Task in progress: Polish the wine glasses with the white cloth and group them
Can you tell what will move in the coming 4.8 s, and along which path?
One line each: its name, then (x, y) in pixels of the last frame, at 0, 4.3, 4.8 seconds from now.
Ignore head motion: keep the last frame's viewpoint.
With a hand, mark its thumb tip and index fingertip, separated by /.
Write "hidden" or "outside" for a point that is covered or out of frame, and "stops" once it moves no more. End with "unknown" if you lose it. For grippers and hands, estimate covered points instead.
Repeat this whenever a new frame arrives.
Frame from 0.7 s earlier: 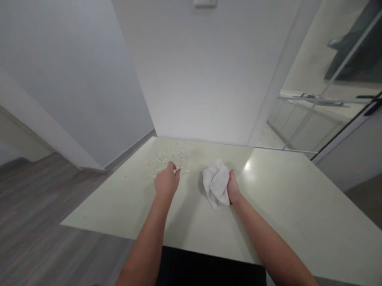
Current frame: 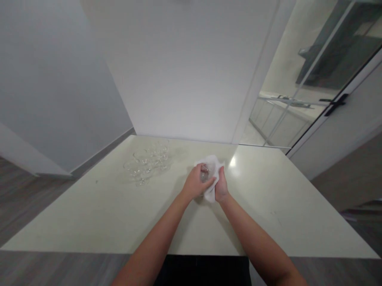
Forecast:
left hand: (213, 177)/(207, 166) (214, 182)/(209, 181) (209, 177)/(206, 181)

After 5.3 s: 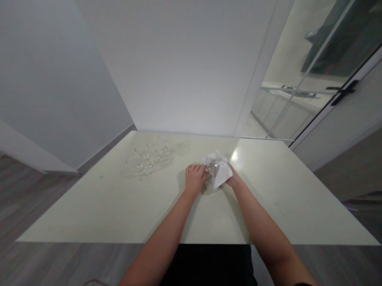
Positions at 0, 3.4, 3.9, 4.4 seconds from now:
white cloth: (219, 172) hidden (219, 186) (216, 177)
clear wine glass: (211, 170) (209, 176) (209, 176) (201, 169)
left hand: (208, 173)/(208, 169) (220, 180)/(214, 166) (219, 180)/(214, 168) (198, 163)/(200, 159)

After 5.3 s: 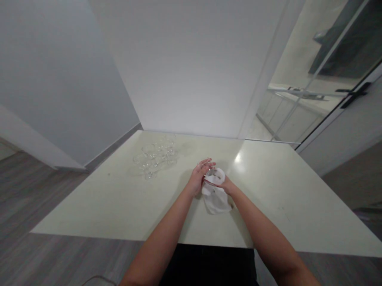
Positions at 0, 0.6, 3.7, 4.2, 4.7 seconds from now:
white cloth: (215, 193) hidden hidden hidden (213, 184)
clear wine glass: (209, 172) (205, 172) (242, 163) (245, 164) (248, 162)
left hand: (209, 167)/(210, 161) (210, 167)/(207, 161) (246, 175)/(242, 170) (248, 177)/(246, 168) (209, 169)/(204, 159)

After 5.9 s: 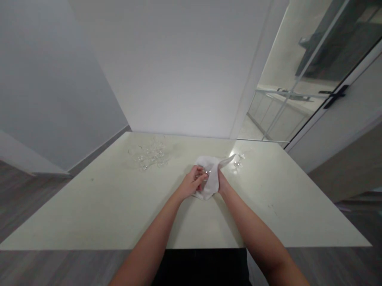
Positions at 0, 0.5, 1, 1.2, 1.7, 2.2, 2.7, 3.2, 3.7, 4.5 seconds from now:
white cloth: (209, 177) (210, 172) (211, 175) (211, 175) (212, 173) (211, 174) (213, 173) (213, 173) (213, 175) (213, 161)
clear wine glass: (204, 172) (204, 179) (204, 180) (205, 175) (205, 173) (205, 175) (207, 173) (206, 172) (206, 172) (203, 164)
left hand: (205, 173)/(203, 170) (206, 176)/(205, 182) (206, 176)/(205, 183) (208, 178)/(204, 178) (207, 180)/(203, 177) (207, 177)/(205, 180) (209, 181)/(205, 179) (209, 177)/(204, 175) (207, 177)/(205, 175) (202, 167)/(200, 167)

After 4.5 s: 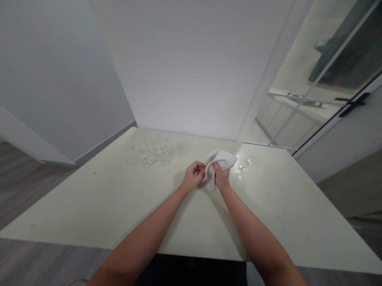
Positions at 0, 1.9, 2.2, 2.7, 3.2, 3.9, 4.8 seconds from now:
white cloth: (218, 164) (209, 167) (215, 164) (224, 174) (221, 173) (219, 171) (201, 167)
clear wine glass: (208, 167) (204, 163) (203, 166) (202, 168) (205, 175) (201, 172) (196, 161)
right hand: (214, 162)/(219, 158) (211, 155)/(209, 153) (216, 158)/(213, 156) (215, 170)/(215, 171) (222, 174)/(219, 172) (217, 171)/(215, 168) (195, 167)/(190, 164)

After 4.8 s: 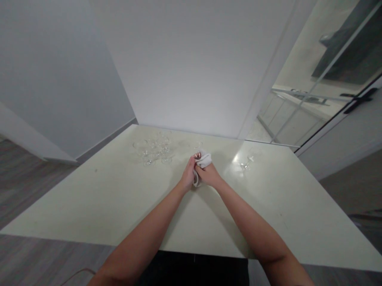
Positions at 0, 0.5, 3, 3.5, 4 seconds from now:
white cloth: (202, 164) (203, 178) (208, 164) (203, 168) (198, 172)
clear wine glass: (198, 158) (195, 160) (201, 173) (245, 164) (247, 167)
left hand: (192, 156)/(200, 154) (195, 159)/(198, 155) (211, 184)/(205, 166) (254, 175)/(250, 155) (258, 177)/(247, 165)
right hand: (196, 165)/(192, 161) (195, 170)/(194, 168) (201, 164)/(202, 168) unknown

